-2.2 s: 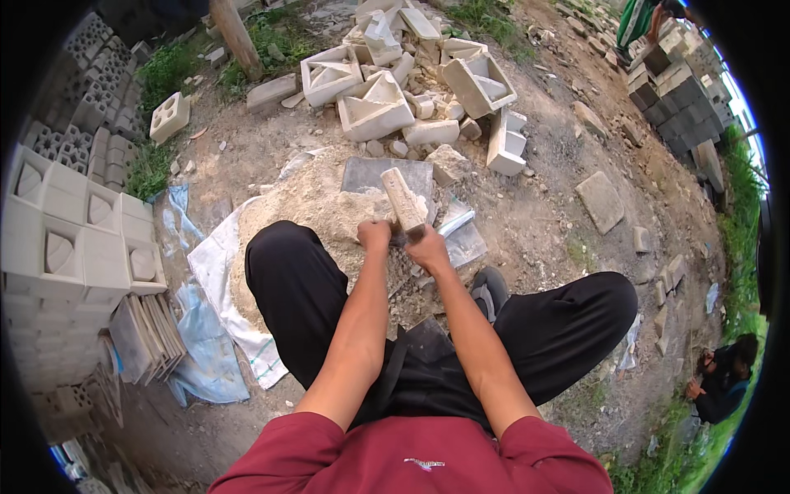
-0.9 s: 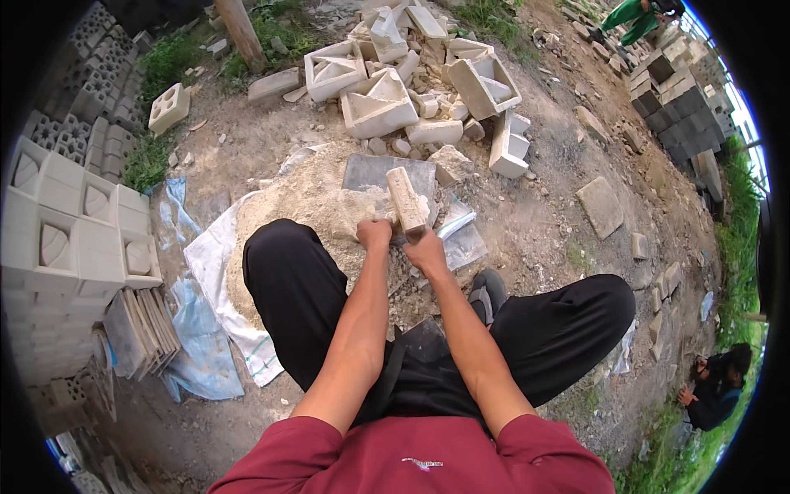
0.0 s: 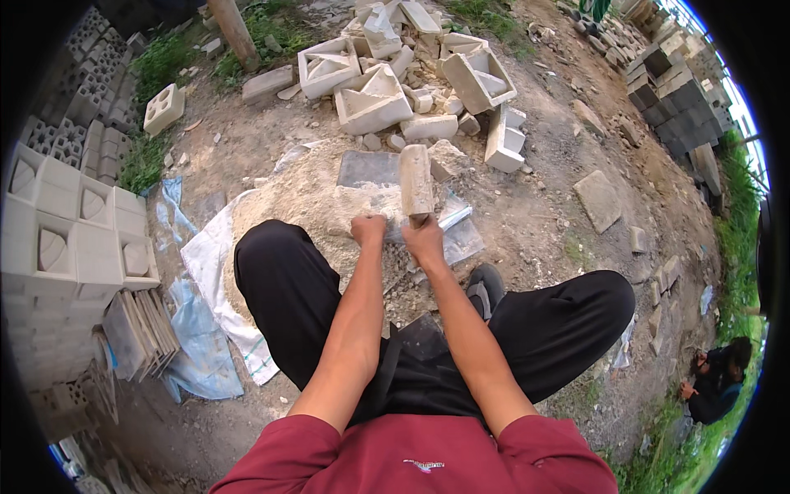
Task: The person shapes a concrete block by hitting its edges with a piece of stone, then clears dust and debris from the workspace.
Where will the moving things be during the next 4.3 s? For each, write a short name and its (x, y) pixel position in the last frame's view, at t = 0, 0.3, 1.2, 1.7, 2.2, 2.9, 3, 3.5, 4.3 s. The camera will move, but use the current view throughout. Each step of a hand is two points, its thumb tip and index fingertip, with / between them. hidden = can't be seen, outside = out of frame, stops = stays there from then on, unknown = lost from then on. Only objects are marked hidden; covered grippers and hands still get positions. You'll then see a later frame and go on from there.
wooden block-headed mallet: (416, 186) (418, 174) (406, 188) (406, 180) (397, 177) (402, 201) (396, 201) (395, 198) (401, 186)
right hand: (404, 228)/(416, 219) (408, 215)/(418, 209) (397, 228)/(406, 225) (398, 222)/(409, 214) (390, 224)/(402, 213) (401, 240)/(410, 229) (400, 243)/(407, 234) (396, 236)/(407, 227) (393, 230)/(406, 219)

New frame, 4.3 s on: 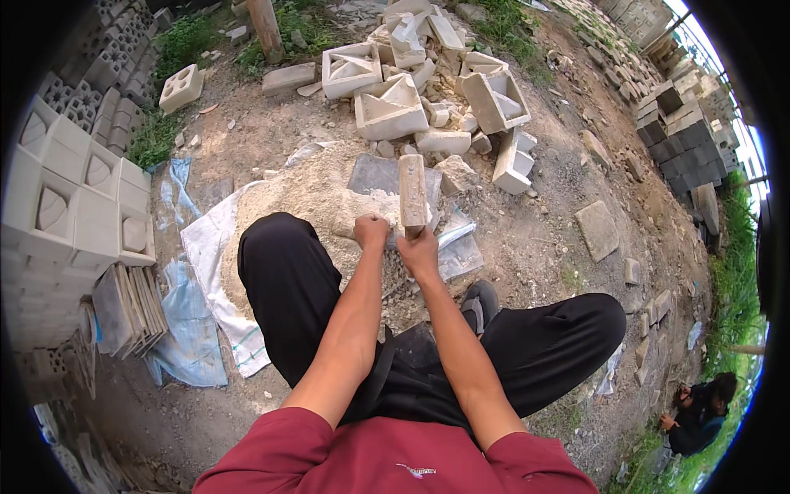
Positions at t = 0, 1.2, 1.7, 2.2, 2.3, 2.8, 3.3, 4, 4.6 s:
wooden block-headed mallet: (412, 196) (405, 206) (414, 202) (414, 193) (417, 184) (409, 194) (400, 195) (382, 195) (417, 189)
left hand: (380, 219)/(380, 223) (376, 222)/(375, 226) (382, 220)/(379, 224) (383, 220)/(380, 223) (378, 220)/(374, 223) (379, 219)/(378, 224) (366, 212)/(363, 218) (344, 206)/(343, 211) (348, 205)/(347, 209)
right hand: (400, 238)/(413, 229) (397, 246)/(406, 241) (404, 240)/(414, 234) (404, 234)/(416, 227) (400, 228)/(414, 221) (393, 234)/(407, 228) (386, 236)/(403, 227) (380, 237)/(392, 234) (406, 228)/(416, 229)

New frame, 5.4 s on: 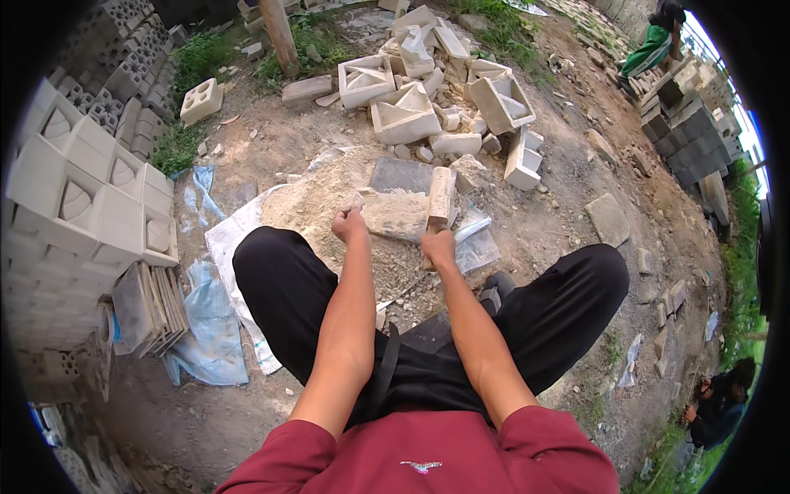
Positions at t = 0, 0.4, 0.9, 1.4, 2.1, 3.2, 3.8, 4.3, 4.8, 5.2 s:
wooden block-headed mallet: (441, 201) (425, 194) (446, 199) (450, 203) (437, 198) (430, 202) (431, 196) stops
left hand: (356, 203)/(356, 207) (378, 208)/(377, 212) (406, 218)/(400, 215) (418, 216)/(407, 211) (408, 222)/(407, 217) (408, 218)/(403, 219) (407, 219)/(402, 219) (410, 219)/(403, 219) (412, 227)/(404, 221) (410, 235)/(403, 229)
right hand: (420, 235)/(427, 243) (412, 232)/(425, 228) (436, 236)/(448, 233) (437, 239)/(450, 239) (426, 236)/(438, 231) stops

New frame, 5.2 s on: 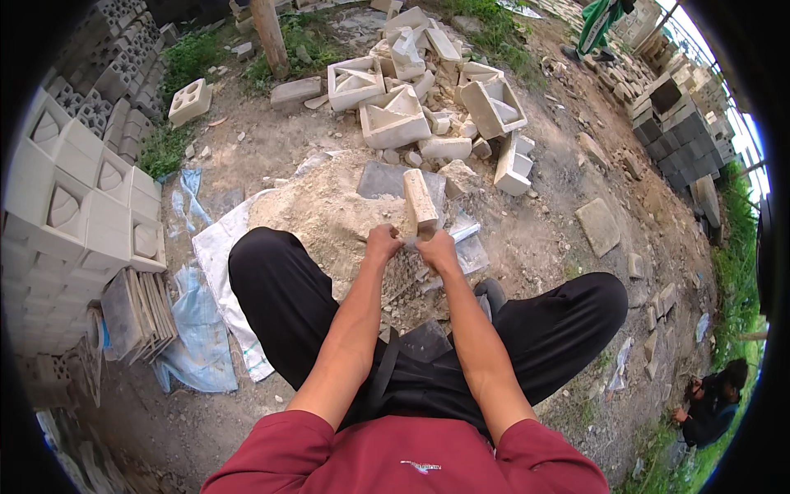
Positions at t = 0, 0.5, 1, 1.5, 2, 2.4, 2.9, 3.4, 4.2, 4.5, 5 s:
wooden block-headed mallet: (420, 203) (417, 201) (398, 200) (389, 199) (397, 197) (423, 194) (438, 199) (380, 202) (434, 203) (436, 204) (420, 204)
left hand: (403, 241)/(395, 234) (375, 226)/(368, 225) (363, 221)/(357, 220) (359, 219)/(353, 216) (370, 218)/(364, 216) (375, 216)/(369, 215) (377, 218)/(371, 216) (336, 214)/(330, 216) (396, 224)/(392, 221) (394, 225)/(391, 225) (396, 227)/(391, 229)
right hand: (416, 242)/(429, 237) (406, 240)/(420, 239) (392, 240)/(407, 236) (386, 239)/(401, 230) (395, 241)/(411, 235) (411, 233)/(422, 236) (431, 241)/(448, 236) (380, 243)/(393, 239) (417, 238)/(432, 233) (426, 236)/(439, 234) (414, 243)/(424, 238)

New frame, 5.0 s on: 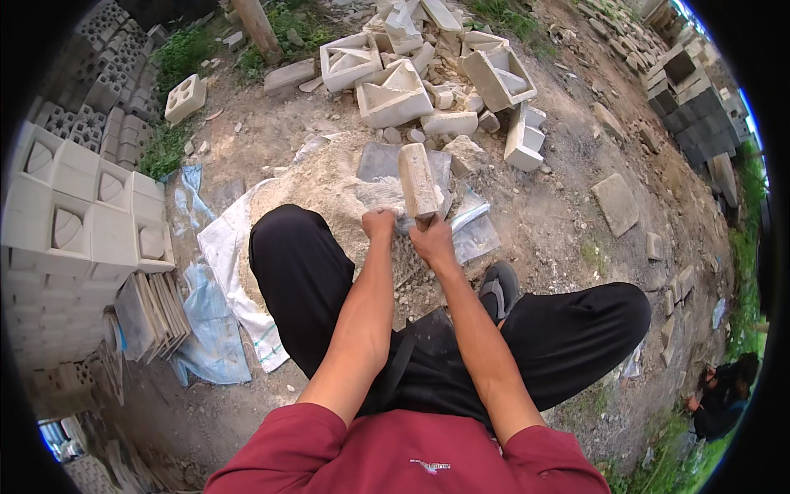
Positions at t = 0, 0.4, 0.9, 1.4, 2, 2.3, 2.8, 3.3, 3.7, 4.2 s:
wooden block-headed mallet: (418, 184) (418, 180) (423, 183) (413, 189) (412, 195) (407, 187) (405, 198) (413, 202) (416, 197) (414, 192)
left hand: (396, 209)/(392, 211) (391, 210)/(387, 210) (394, 210)/(391, 209) (393, 209)/(390, 208) (395, 209)/(393, 208) (393, 210)/(393, 207) (389, 209)/(390, 206) (397, 202)/(401, 194) (388, 196)/(393, 189) (376, 195)/(384, 189)

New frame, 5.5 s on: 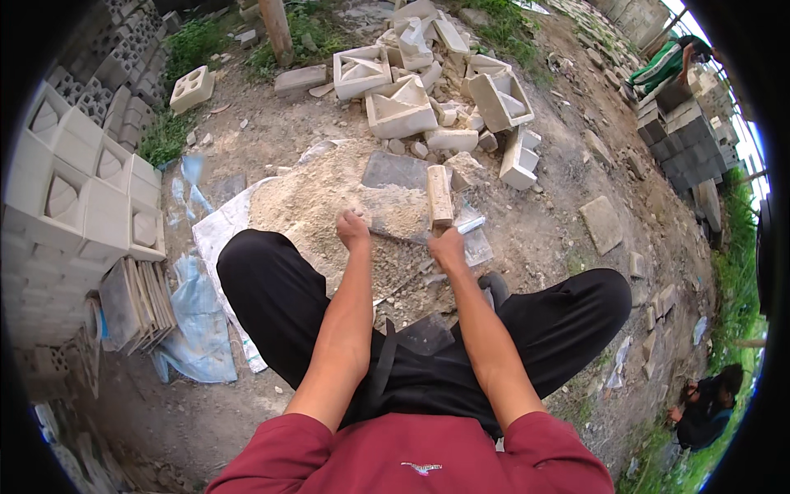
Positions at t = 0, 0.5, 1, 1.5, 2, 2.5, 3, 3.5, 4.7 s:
wooden block-headed mallet: (439, 199) (435, 195) (360, 177) (366, 192) (482, 182) (495, 199) (489, 197) (496, 190) (496, 190)
left hand: (344, 210)/(353, 209) (330, 204)/(337, 203) (299, 212)/(287, 206) (315, 212)/(307, 205) (386, 161)/(393, 157) (440, 142)/(436, 135) (383, 72)/(390, 66) (402, 90)/(408, 88) (428, 98)/(420, 82)
right hand: (427, 236)/(442, 235) (418, 231)/(431, 234) (367, 208)/(378, 209) (368, 229)/(380, 230) (500, 199)/(502, 192) (509, 181)/(509, 172) (497, 162)/(503, 158) (509, 113)/(508, 107) (457, 81)/(458, 81)

